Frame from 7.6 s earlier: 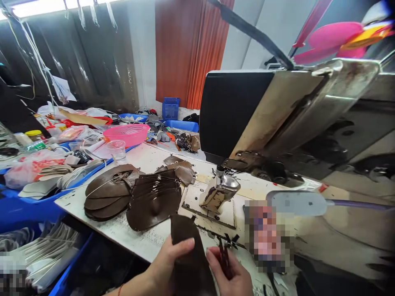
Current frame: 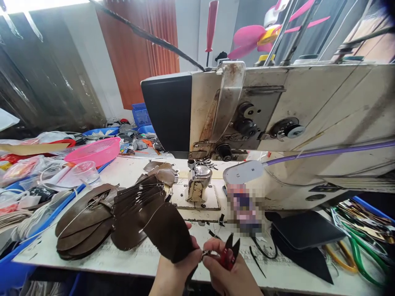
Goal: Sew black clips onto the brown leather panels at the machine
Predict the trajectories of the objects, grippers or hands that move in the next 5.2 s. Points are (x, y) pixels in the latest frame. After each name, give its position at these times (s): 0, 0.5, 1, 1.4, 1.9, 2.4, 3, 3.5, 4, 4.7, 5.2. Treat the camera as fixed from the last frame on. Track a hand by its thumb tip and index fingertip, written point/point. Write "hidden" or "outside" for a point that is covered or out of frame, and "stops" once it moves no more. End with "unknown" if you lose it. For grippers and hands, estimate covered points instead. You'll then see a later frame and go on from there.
brown leather panel: (170, 233) (170, 228) (160, 222) (170, 229) (175, 227) (177, 227) (178, 232) (180, 234) (168, 228) stops
red-handled thread snips: (230, 252) (229, 248) (228, 244) (227, 241) (228, 237) hidden hidden hidden (225, 244) (225, 233) (222, 234)
black clip with metal ring: (206, 254) (199, 243) (201, 245) (203, 246) (202, 243) (193, 248) (196, 252) (199, 255) (203, 249) (200, 241) (200, 243)
left hand: (202, 247)/(190, 228) (196, 238)/(186, 222) (190, 237)/(182, 220) (201, 242)/(189, 223) (197, 240)/(186, 223) (197, 246)/(190, 226) (195, 251)/(192, 231) (197, 257)/(194, 236) (183, 224)/(186, 221) (194, 239)/(191, 229) (197, 244)/(195, 231)

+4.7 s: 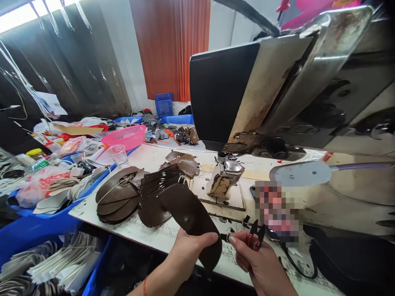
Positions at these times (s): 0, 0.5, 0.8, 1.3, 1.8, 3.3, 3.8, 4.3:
brown leather panel: (193, 218) (195, 218) (195, 217) (194, 208) (161, 185) (218, 164) (219, 164) (223, 164)
red-handled thread snips: (255, 237) (252, 236) (250, 236) (246, 226) (236, 226) (252, 182) (248, 185) (243, 187)
black clip with metal ring: (225, 238) (225, 240) (224, 239) (221, 227) (205, 204) (229, 164) stops
left hand: (220, 234)/(215, 223) (223, 240)/(220, 226) (222, 239)/(218, 225) (218, 226)/(214, 215) (199, 199)/(195, 199) (229, 165)/(226, 152) (229, 162)/(226, 152) (229, 162)/(227, 157)
right hand: (230, 233)/(232, 240) (226, 233)/(232, 244) (226, 233)/(230, 243) (223, 222)/(226, 225) (214, 212)/(207, 202) (235, 173)/(233, 169) unknown

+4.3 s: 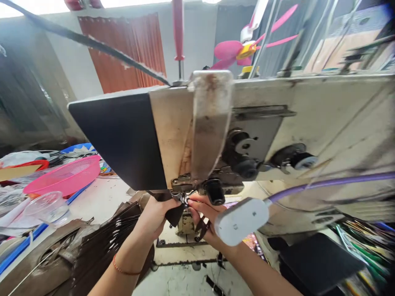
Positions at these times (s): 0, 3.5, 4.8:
brown leather panel: (172, 210) (152, 198) (152, 198)
red-handled thread snips: (201, 228) outside outside
black clip with metal ring: (214, 285) (214, 285) outside
left hand: (183, 200)/(182, 192) (145, 235)/(150, 229) outside
right hand: (192, 210)/(185, 204) (233, 288)/(229, 290) outside

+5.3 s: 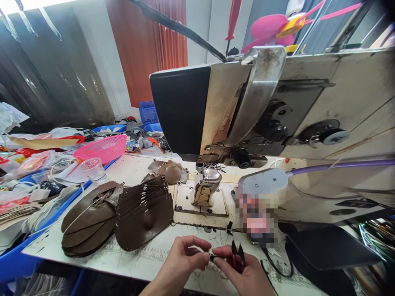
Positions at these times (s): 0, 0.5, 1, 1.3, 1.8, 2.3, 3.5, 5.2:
brown leather panel: (145, 224) (145, 224) (145, 222) (147, 227) (196, 278) (189, 285) (181, 201) (186, 174)
red-handled thread snips: (238, 257) (235, 256) (243, 257) (249, 260) (253, 245) (245, 237) (221, 195) (228, 188)
black clip with metal ring: (212, 257) (209, 254) (215, 252) (219, 254) (222, 243) (220, 244) (205, 180) (206, 172)
left hand: (212, 256)/(209, 249) (211, 257)/(205, 256) (161, 219)/(157, 201) (168, 215)/(165, 219) (217, 242)/(211, 230) (215, 248)/(209, 233) (201, 183)/(199, 179) (204, 172)/(203, 165)
right hand: (214, 256)/(212, 255) (213, 255)/(215, 261) (219, 253)/(223, 260) (224, 256)/(228, 261) (226, 241)/(229, 242) (223, 239)/(229, 244) (214, 187)/(206, 184) (214, 180)/(210, 176)

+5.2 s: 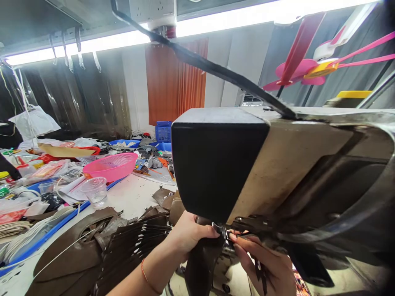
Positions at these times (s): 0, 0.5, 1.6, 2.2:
brown leather panel: (202, 259) (204, 266) outside outside
red-handled thread snips: (260, 274) (256, 272) outside outside
black clip with metal ring: (225, 234) (225, 233) outside hidden
left hand: (224, 236)/(221, 220) (225, 235)/(225, 220) outside outside
right hand: (237, 249)/(230, 241) (237, 245)/(231, 240) outside outside

